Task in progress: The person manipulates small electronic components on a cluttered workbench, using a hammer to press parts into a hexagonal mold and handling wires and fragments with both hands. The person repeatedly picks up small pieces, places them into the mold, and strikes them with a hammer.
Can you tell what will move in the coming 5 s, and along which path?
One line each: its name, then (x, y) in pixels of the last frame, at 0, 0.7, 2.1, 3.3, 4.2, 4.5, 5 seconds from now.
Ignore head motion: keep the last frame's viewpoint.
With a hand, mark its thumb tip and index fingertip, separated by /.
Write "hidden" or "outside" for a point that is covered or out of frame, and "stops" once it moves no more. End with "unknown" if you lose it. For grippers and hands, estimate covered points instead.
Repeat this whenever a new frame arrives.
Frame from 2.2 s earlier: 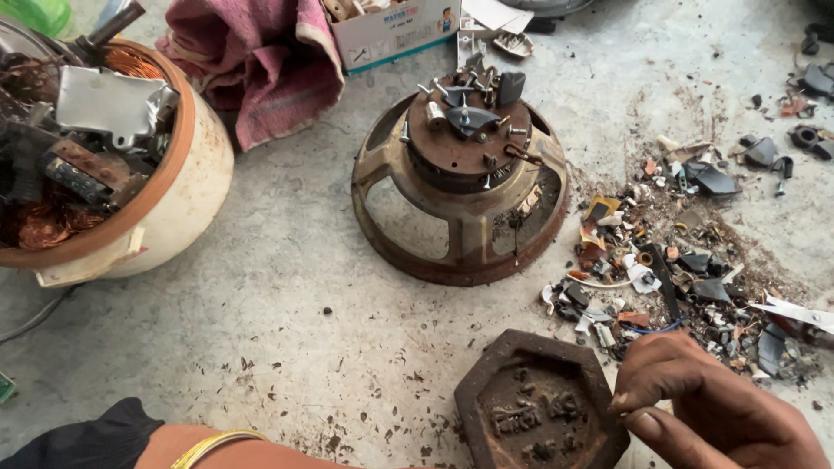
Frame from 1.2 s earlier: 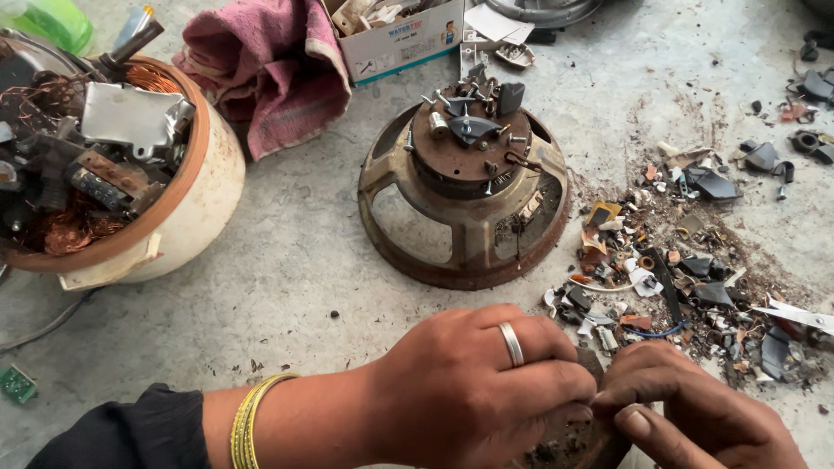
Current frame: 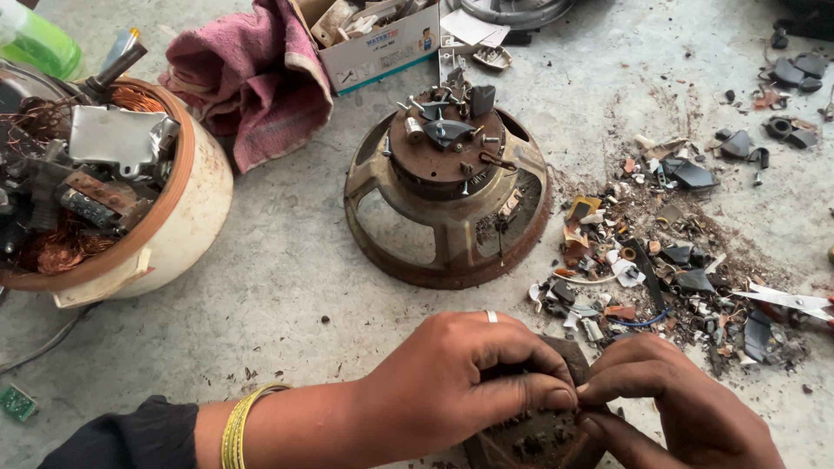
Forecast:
tiny copper-wound electronic component: (579, 403) (574, 401) (566, 381) (573, 410) (571, 402) (570, 400) (577, 405)
left hand: (558, 402)/(561, 384) (566, 392)/(561, 386) (542, 380)/(553, 364) (553, 415)/(554, 404) (554, 402)/(556, 387) (554, 403)/(556, 383) (562, 419)/(554, 397)
right hand: (586, 429)/(590, 399) (588, 421)/(587, 398) (592, 397)/(580, 383) (582, 419)/(580, 395) (583, 420)/(587, 391) (584, 420)/(590, 391) (581, 425)/(591, 399)

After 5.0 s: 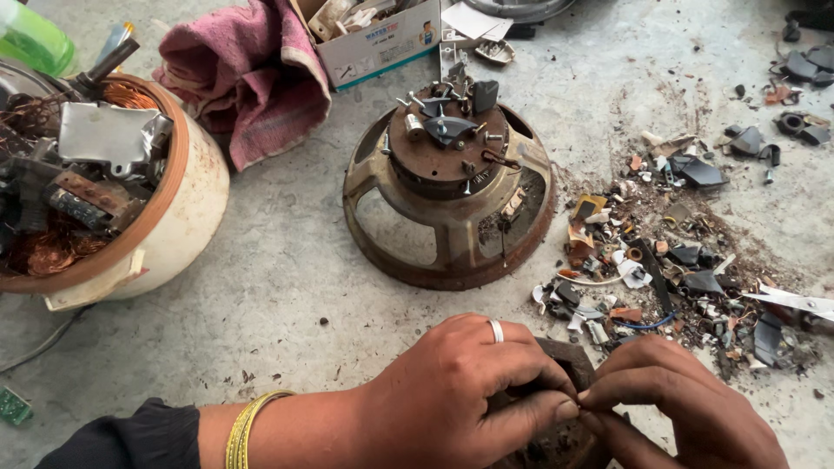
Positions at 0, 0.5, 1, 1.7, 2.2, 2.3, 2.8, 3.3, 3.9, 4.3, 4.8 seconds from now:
tiny copper-wound electronic component: (580, 406) (585, 402) (589, 402) (589, 411) (585, 409) (586, 409) (584, 409) (584, 408) (584, 408) (585, 399) (572, 355)
left hand: (565, 421)/(557, 399) (562, 410)/(558, 393) (565, 416)/(564, 393) (566, 421)/(560, 403) (562, 418)/(555, 398) (562, 420)/(556, 401) (562, 415)/(558, 394) (563, 414)/(559, 392) (561, 415)/(558, 399) (562, 410)/(569, 390) (549, 368)/(559, 347)
right hand: (584, 426)/(594, 400) (591, 420)/(598, 396) (607, 413)/(609, 393) (603, 425)/(602, 401) (602, 423)/(598, 398) (603, 426)/(599, 400) (601, 421)/(600, 402) (598, 422)/(605, 398) (596, 427)/(608, 405) (593, 405)/(607, 391) (580, 367)/(588, 343)

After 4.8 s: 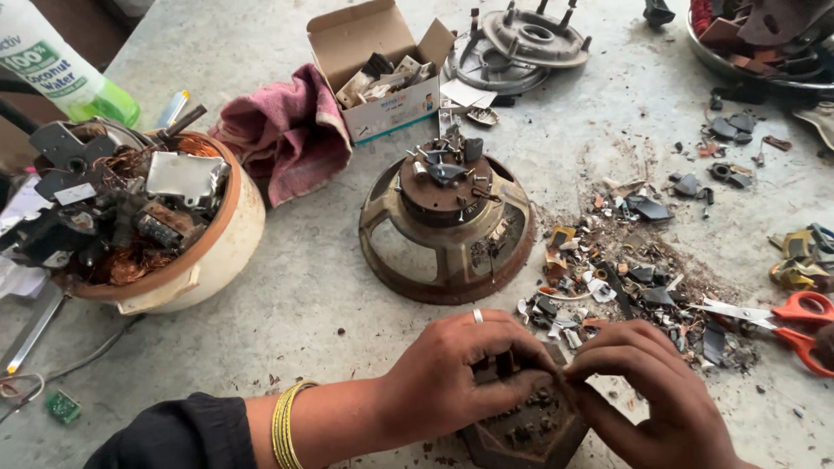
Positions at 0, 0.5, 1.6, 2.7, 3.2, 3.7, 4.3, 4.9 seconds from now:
tiny copper-wound electronic component: (560, 377) (554, 393) (557, 417) hidden (518, 389) (562, 397) (528, 377) (516, 356)
left hand: (538, 386)/(546, 366) (538, 404)/(539, 387) (538, 425)/(535, 408) (471, 401)/(478, 373) (502, 392)/(503, 377) (543, 401)/(554, 387) (523, 371)/(533, 369) (455, 323)/(463, 326)
right hand: (570, 393)/(575, 368) (561, 411)/(565, 380) (569, 442)/(576, 408) (516, 418)/(514, 397) (530, 407)/(531, 387) (570, 409)/(577, 394) (604, 440)/(581, 413) (519, 390)/(514, 367)

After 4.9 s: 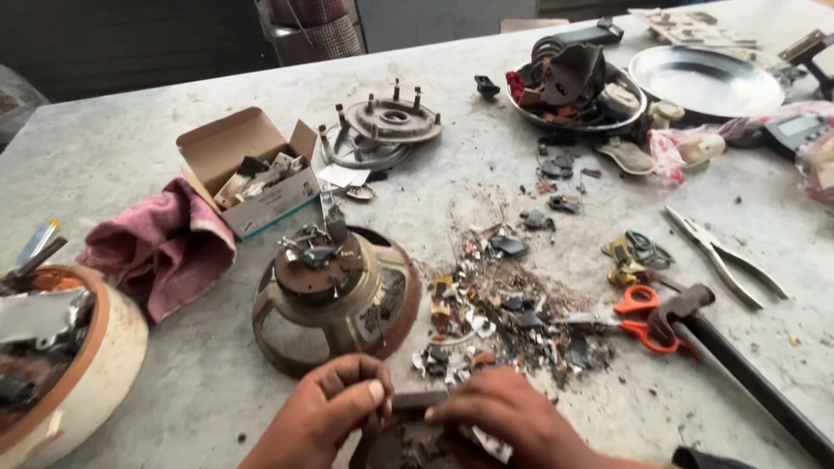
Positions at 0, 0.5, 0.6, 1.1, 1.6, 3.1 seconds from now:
left hand: (381, 388)/(391, 389) (415, 385)/(429, 377) (415, 388)/(430, 383) (404, 411)/(411, 397) (386, 385)/(390, 363) unknown
right hand: (454, 439)/(442, 417) (509, 434)/(490, 401) (511, 442)/(489, 406) (454, 444)/(441, 419) (424, 409)/(414, 387) (348, 420)/(315, 397)

